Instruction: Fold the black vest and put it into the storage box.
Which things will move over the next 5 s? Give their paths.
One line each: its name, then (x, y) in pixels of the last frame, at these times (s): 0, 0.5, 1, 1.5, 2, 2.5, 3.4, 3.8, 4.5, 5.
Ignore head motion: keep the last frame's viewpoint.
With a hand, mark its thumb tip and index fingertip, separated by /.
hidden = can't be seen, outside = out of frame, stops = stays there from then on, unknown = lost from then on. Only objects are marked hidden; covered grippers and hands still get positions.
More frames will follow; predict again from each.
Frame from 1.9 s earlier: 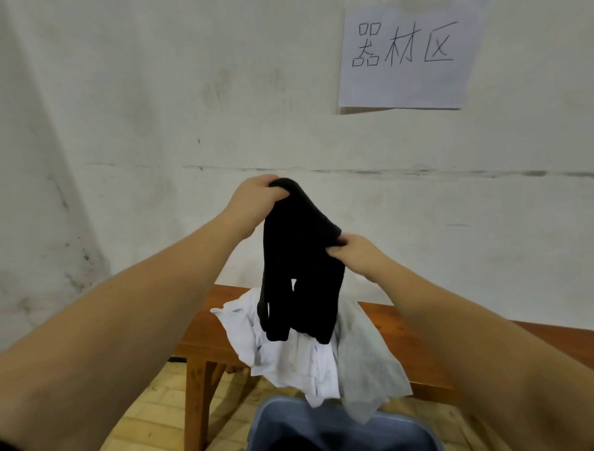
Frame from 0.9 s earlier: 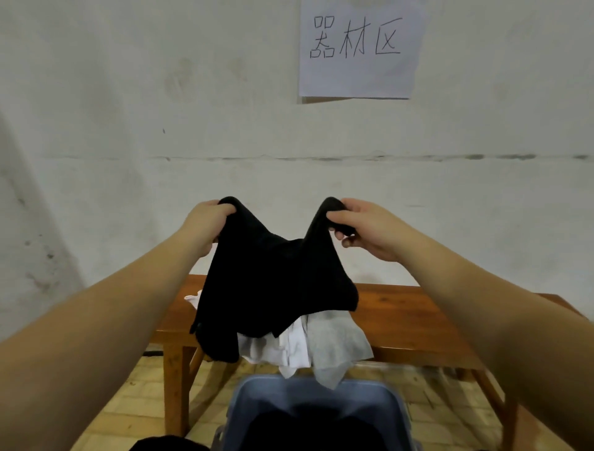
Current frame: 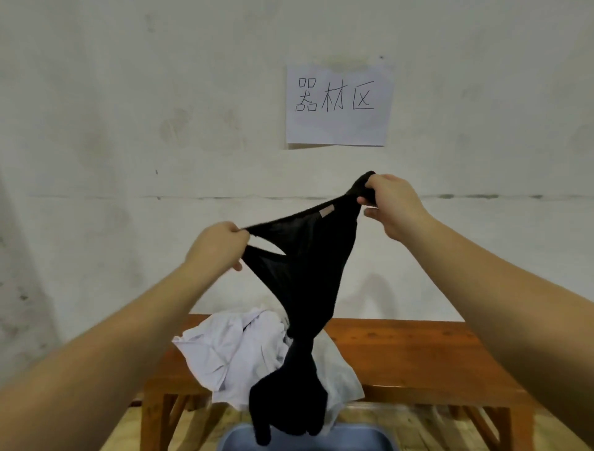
black vest: (311, 298) (305, 291) (319, 319) (340, 334) (331, 360) (349, 364) (311, 387) (304, 381) (294, 395) (313, 398)
left hand: (239, 235)/(243, 244) (233, 143)/(234, 136) (248, 167)/(251, 159) (263, 224)/(265, 212) (275, 251)/(280, 245) (289, 274)/(297, 263) (319, 243)/(323, 246) (299, 246)/(305, 252) (247, 247)/(254, 249) (265, 261)/(271, 262)
right hand: (369, 184)/(363, 184) (380, 146)/(379, 136) (392, 152)/(384, 159) (397, 191)/(379, 201) (376, 224)/(376, 224) (390, 218)/(387, 216) (335, 231)/(337, 233) (311, 312)/(304, 302) (359, 378)/(362, 389) (357, 348)/(344, 332)

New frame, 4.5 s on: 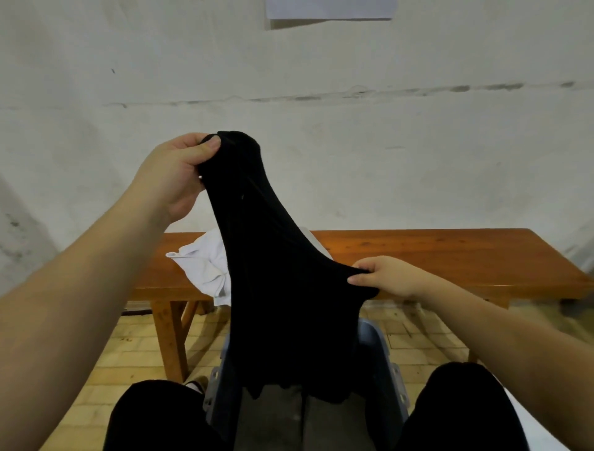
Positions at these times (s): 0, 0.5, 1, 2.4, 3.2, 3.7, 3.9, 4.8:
black vest: (283, 293) (302, 294) (304, 316) (298, 318) (309, 302) (307, 286) (305, 274) (323, 293)
left hand: (220, 143)/(229, 145) (244, 161)/(251, 163) (273, 218)/(280, 221) (202, 258)/(207, 257) (182, 246)/(193, 241) (188, 238)/(193, 236) (184, 226)/(191, 224) (306, 154)/(310, 155)
right hand: (349, 277)/(352, 287) (347, 248)/(335, 235) (321, 267)/(312, 266) (404, 268)/(391, 271) (435, 237)/(425, 235) (431, 234)/(428, 237) (435, 220)/(433, 225) (340, 161)/(339, 152)

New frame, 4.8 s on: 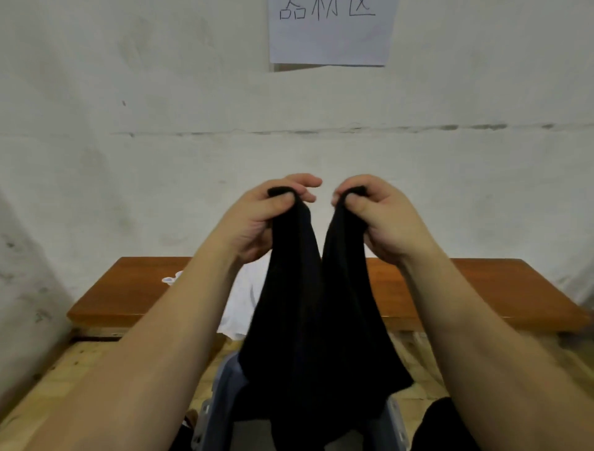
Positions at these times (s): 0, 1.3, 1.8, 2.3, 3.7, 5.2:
black vest: (320, 330) (314, 284) (330, 271) (327, 265) (372, 253) (368, 300)
left hand: (306, 197)/(310, 196) (300, 243)/(293, 236) (263, 239)/(264, 239) (265, 204)/(271, 204) (331, 198)/(334, 203) (343, 299)/(334, 303)
right hand: (337, 201)/(336, 195) (323, 204)/(340, 200) (378, 204)/(391, 202) (395, 214)/(410, 213) (426, 198)/(423, 202) (396, 310)/(402, 325)

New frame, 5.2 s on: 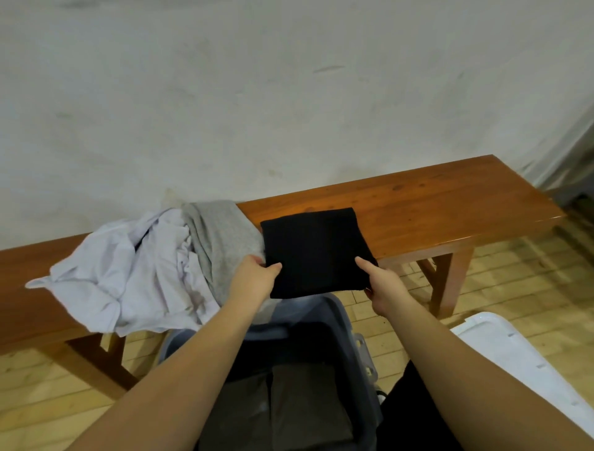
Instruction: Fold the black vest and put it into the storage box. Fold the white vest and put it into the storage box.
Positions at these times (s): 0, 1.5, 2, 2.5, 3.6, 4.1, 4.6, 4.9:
black vest: (316, 253) (218, 383) (228, 425) (222, 424) stops
white vest: (116, 274) (116, 274) (116, 274) (116, 274) (97, 275) (92, 274) (57, 240) outside
left hand: (281, 261)/(270, 268) (184, 390)/(183, 392) unknown
right hand: (351, 257)/(361, 268) (259, 365)/(263, 369) (263, 441)/(271, 445) (264, 417)/(272, 424) (113, 321)/(109, 291) (94, 310)/(107, 310) outside outside

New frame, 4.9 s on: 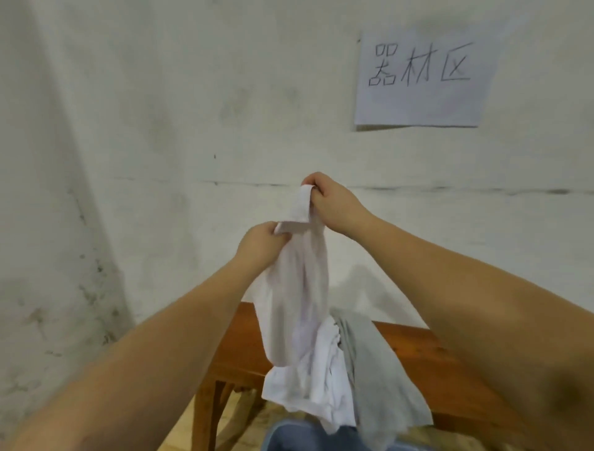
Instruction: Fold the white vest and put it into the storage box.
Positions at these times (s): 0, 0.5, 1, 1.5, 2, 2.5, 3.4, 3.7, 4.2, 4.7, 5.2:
white vest: (292, 284) (338, 295) (360, 289) (373, 320) (355, 339) (389, 351) (375, 305) (353, 312) (407, 421) outside outside
left hand: (287, 234)/(287, 241) (313, 146)/(311, 153) (334, 172)/(331, 175) (324, 165)/(328, 171) (323, 195)/(326, 207) (404, 247)/(402, 254) (377, 173)/(392, 180) (335, 177)/(351, 186) (340, 294)/(341, 307) (420, 323)/(415, 325) (433, 303)/(427, 317)
right hand: (312, 191)/(300, 194) (385, 140)/(379, 145) (408, 161)/(400, 168) (432, 264)/(418, 262) (434, 228)/(421, 229) (390, 209)/(382, 201) (361, 440)/(364, 420) (397, 439)/(388, 438) (457, 350)/(453, 353) (433, 327)/(422, 324) (428, 307)/(420, 304)

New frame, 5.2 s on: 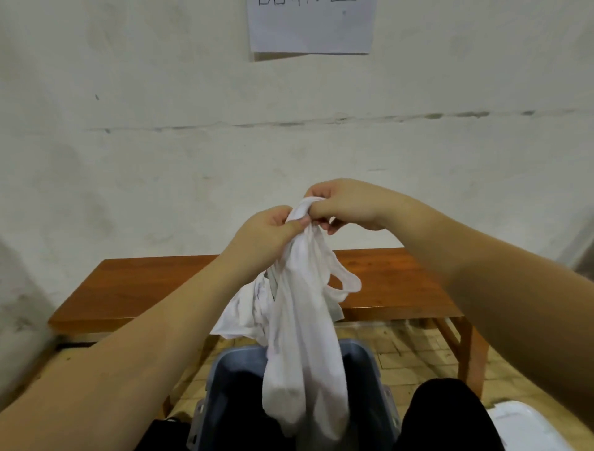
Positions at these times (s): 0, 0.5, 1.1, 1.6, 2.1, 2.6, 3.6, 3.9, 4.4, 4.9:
white vest: (304, 330) (275, 321) (291, 310) (299, 310) (277, 320) (244, 311) (281, 321) (278, 320) (276, 325) (283, 321)
left hand: (308, 211)/(308, 225) (258, 198)/(274, 194) (229, 200)/(240, 194) (232, 193)/(239, 196) (226, 191)/(234, 190) (226, 191)/(233, 188) (215, 200)/(226, 198) (222, 198)/(232, 195) (204, 193)/(214, 190) (212, 195)/(223, 192)
right hand: (308, 217)/(302, 216) (321, 274)/(320, 280) (341, 195)/(342, 203) (350, 201)/(354, 198) (351, 235)/(335, 217) (278, 300)/(283, 278) (334, 207)/(332, 206) (336, 211)/(325, 200) (327, 217)/(333, 217) (324, 208)/(323, 205)

